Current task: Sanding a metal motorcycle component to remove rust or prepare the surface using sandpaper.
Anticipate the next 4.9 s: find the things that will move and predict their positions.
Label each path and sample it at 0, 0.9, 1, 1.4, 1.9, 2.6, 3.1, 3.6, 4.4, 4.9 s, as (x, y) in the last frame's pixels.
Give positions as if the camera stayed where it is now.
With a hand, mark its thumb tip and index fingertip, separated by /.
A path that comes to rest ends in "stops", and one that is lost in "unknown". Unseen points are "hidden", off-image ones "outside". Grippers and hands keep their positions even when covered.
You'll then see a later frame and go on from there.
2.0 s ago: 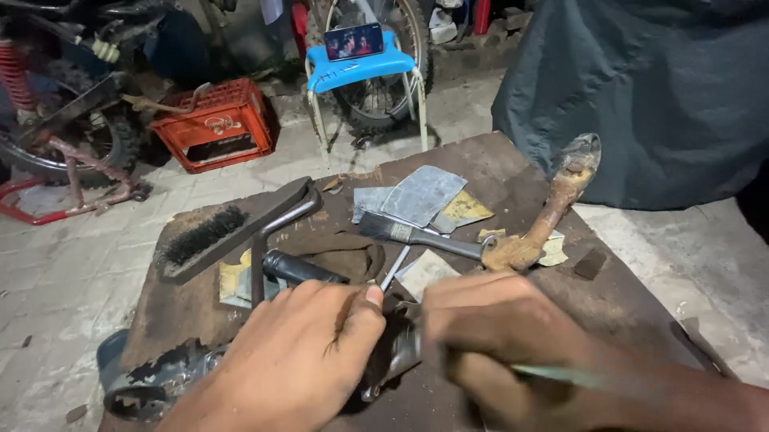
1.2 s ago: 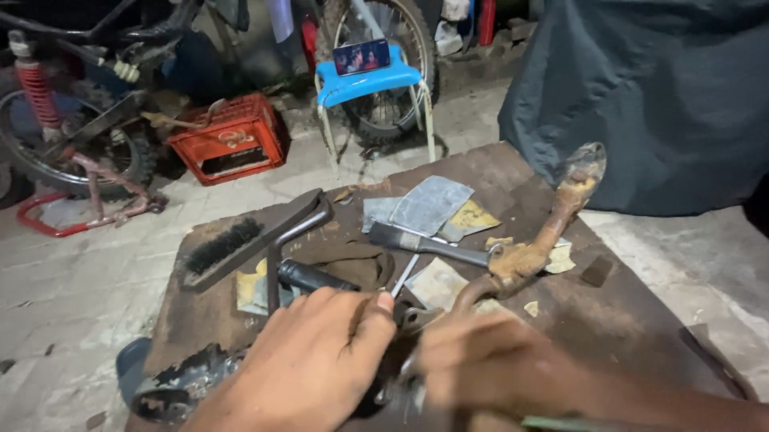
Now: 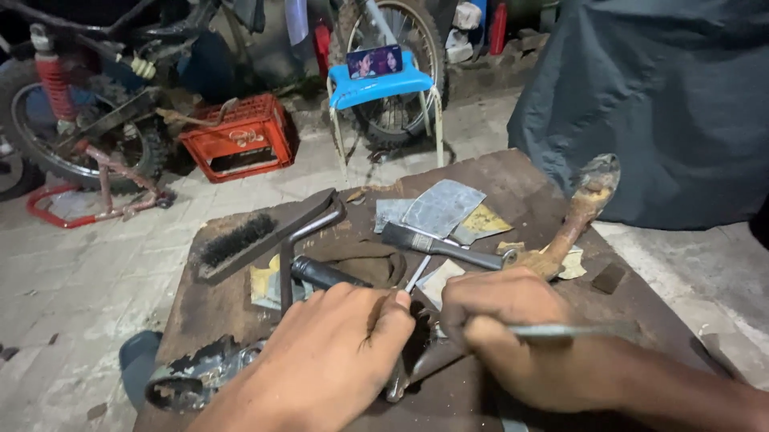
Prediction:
rusty motorcycle footpeg bar: (435, 348) (435, 352) (433, 350) (434, 350) (434, 349) (442, 346) (434, 309) (424, 243) (433, 251) (437, 250)
small thin-handled wire brush: (529, 330) (548, 395) (556, 430) (563, 402) (571, 371) (532, 327) (541, 304) (540, 261) (509, 269) (507, 258)
left hand: (404, 300)/(380, 354) (404, 300)/(365, 358) (404, 298)/(370, 359) (404, 300)/(369, 358) (404, 299)/(359, 357) (381, 402)/(376, 367) (392, 347)/(362, 307) (387, 263)/(352, 208) (388, 267)/(354, 218) (386, 273)/(335, 228)
right hand: (467, 320)/(471, 347) (465, 321)/(503, 349) (482, 424)/(469, 396) (474, 340)/(505, 374) (505, 344)/(535, 380) (475, 292)/(434, 302) (496, 272)/(453, 272) (475, 243)/(468, 223) (461, 261)/(459, 223) (458, 271)/(466, 213)

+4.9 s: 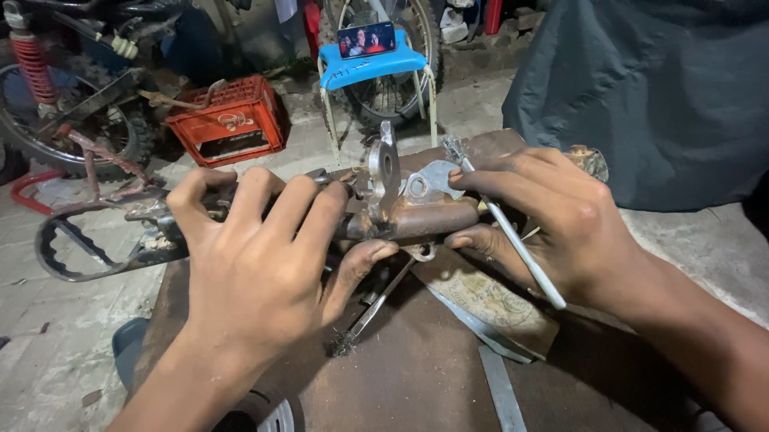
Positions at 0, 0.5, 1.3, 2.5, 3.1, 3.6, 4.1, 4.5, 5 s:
rusty motorcycle footpeg bar: (433, 218) (423, 258) (418, 273) (415, 284) stops
small thin-handled wire brush: (505, 226) (487, 262) (474, 268) (485, 371) (495, 387) (481, 346) (457, 375) (455, 372) (477, 343)
left hand: (380, 241)/(328, 197) (392, 289)/(343, 242) (378, 318)/(353, 249) (382, 332)/(337, 297) (384, 320)/(346, 296) (374, 327)/(346, 294) (374, 325)/(325, 302) (382, 323)/(339, 295) (367, 328)/(328, 301)
right hand: (455, 240)/(462, 180) (444, 282)/(439, 232) (439, 295)/(437, 236) (422, 336)/(416, 362) (415, 340)/(416, 374) (428, 318)/(409, 339) outside/(409, 396) (398, 422)/(400, 395) (429, 339)/(405, 331)

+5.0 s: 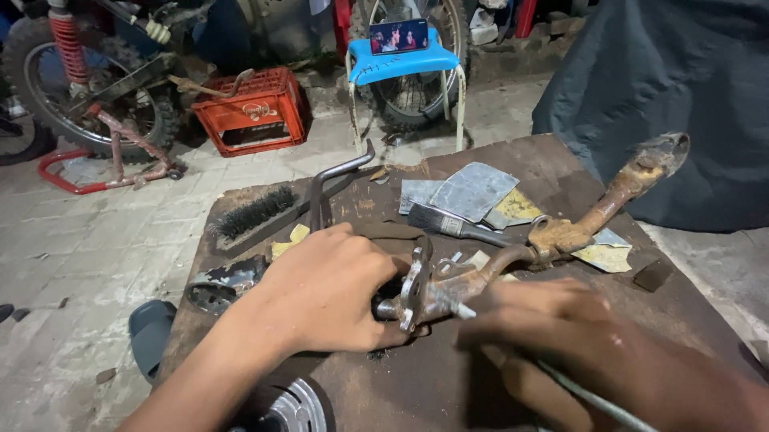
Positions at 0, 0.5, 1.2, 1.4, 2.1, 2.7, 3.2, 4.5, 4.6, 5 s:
small thin-handled wire brush: (543, 367) (507, 376) (557, 383) (538, 369) (537, 328) (525, 339) (564, 358) (576, 348) (566, 329) (560, 326)
left hand: (403, 335)/(363, 304) (408, 335)/(369, 305) (406, 333)/(359, 306) (406, 333)/(361, 303) (409, 328)/(384, 307) (418, 321)/(376, 299) (401, 332)/(361, 305) (411, 326)/(374, 303) stops
right hand: (489, 359)/(458, 346) (452, 369)/(438, 345) (477, 364)/(458, 381) (469, 351)/(452, 358) (506, 335)/(480, 278) (489, 345)/(459, 316) (562, 338)/(523, 364) (514, 322)/(480, 333) (516, 319)/(454, 293) (496, 304)/(476, 298)

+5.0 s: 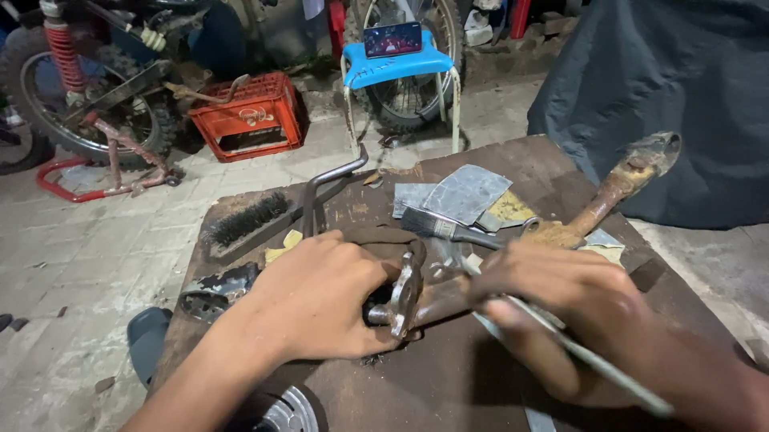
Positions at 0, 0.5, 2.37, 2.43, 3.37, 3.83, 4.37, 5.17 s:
rusty motorcycle footpeg bar: (445, 300) (436, 302) (595, 163) (583, 163) (501, 382) (462, 368) (463, 408) (463, 371)
small thin-handled wire brush: (547, 329) (455, 297) hidden hidden (767, 390) (549, 370) (591, 269) (737, 377)
left hand: (400, 333)/(365, 313) (411, 322)/(365, 304) (366, 225)/(355, 218) (347, 225)/(335, 215) (241, 291)/(254, 283) (246, 349)/(266, 299) (297, 407)/(336, 287) (448, 404)/(423, 328)
right hand: (483, 309)/(465, 303) (431, 325)/(422, 249) unknown

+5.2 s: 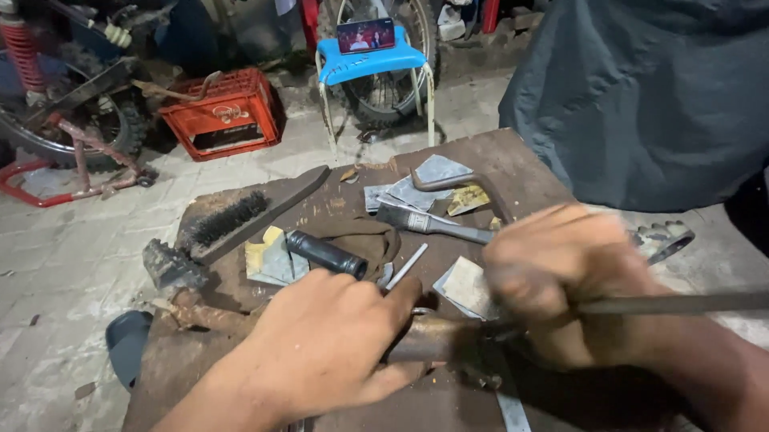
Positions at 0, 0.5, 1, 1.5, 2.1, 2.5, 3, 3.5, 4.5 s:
rusty motorcycle footpeg bar: (433, 340) (428, 343) (422, 340) (419, 341) (408, 340) (414, 338) (422, 309) (425, 311) (411, 313)
small thin-handled wire brush: (613, 306) (579, 229) (608, 289) (605, 309) (585, 328) (576, 361) (570, 400) (374, 419) hidden
left hand: (419, 367)/(397, 302) (418, 372)/(380, 299) (428, 390)/(340, 331) (429, 389)/(340, 335) (425, 386)/(338, 335) (429, 381)/(341, 336) (423, 343)/(355, 312) (390, 286)/(347, 307) (339, 233)/(317, 264)
right hand: (507, 279)/(544, 312) (482, 217)/(530, 267) (514, 268)/(477, 299) (499, 281)/(510, 328) (445, 327)/(513, 333) (484, 360)/(480, 359) (481, 379)/(454, 350) outside/(409, 428) outside/(314, 415)

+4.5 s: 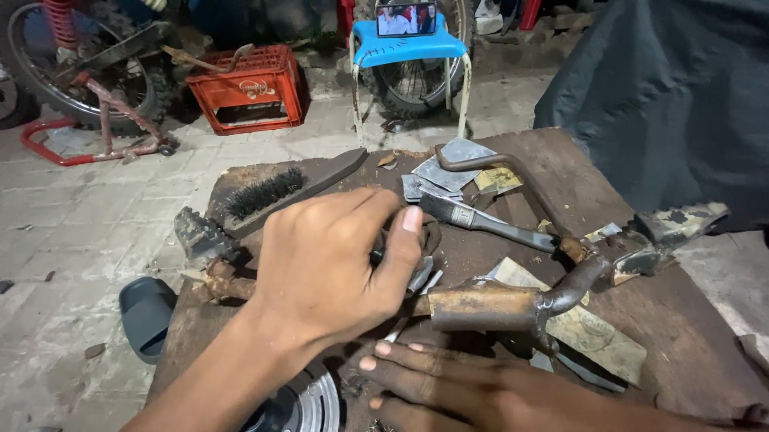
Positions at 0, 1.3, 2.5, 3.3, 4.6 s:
rusty motorcycle footpeg bar: (483, 308) (497, 304) (500, 304) (527, 295) (476, 305)
small dark sandpaper piece: hidden hidden (488, 293) (491, 284) (514, 301)
left hand: (411, 214)/(377, 246) (460, 275)/(411, 279) (478, 292)/(432, 275) (496, 317)/(477, 299) (471, 342)/(417, 297)
right hand: outside/(364, 407) outside (512, 327)/(498, 307) (524, 340)/(495, 305) (527, 346)/(491, 302)

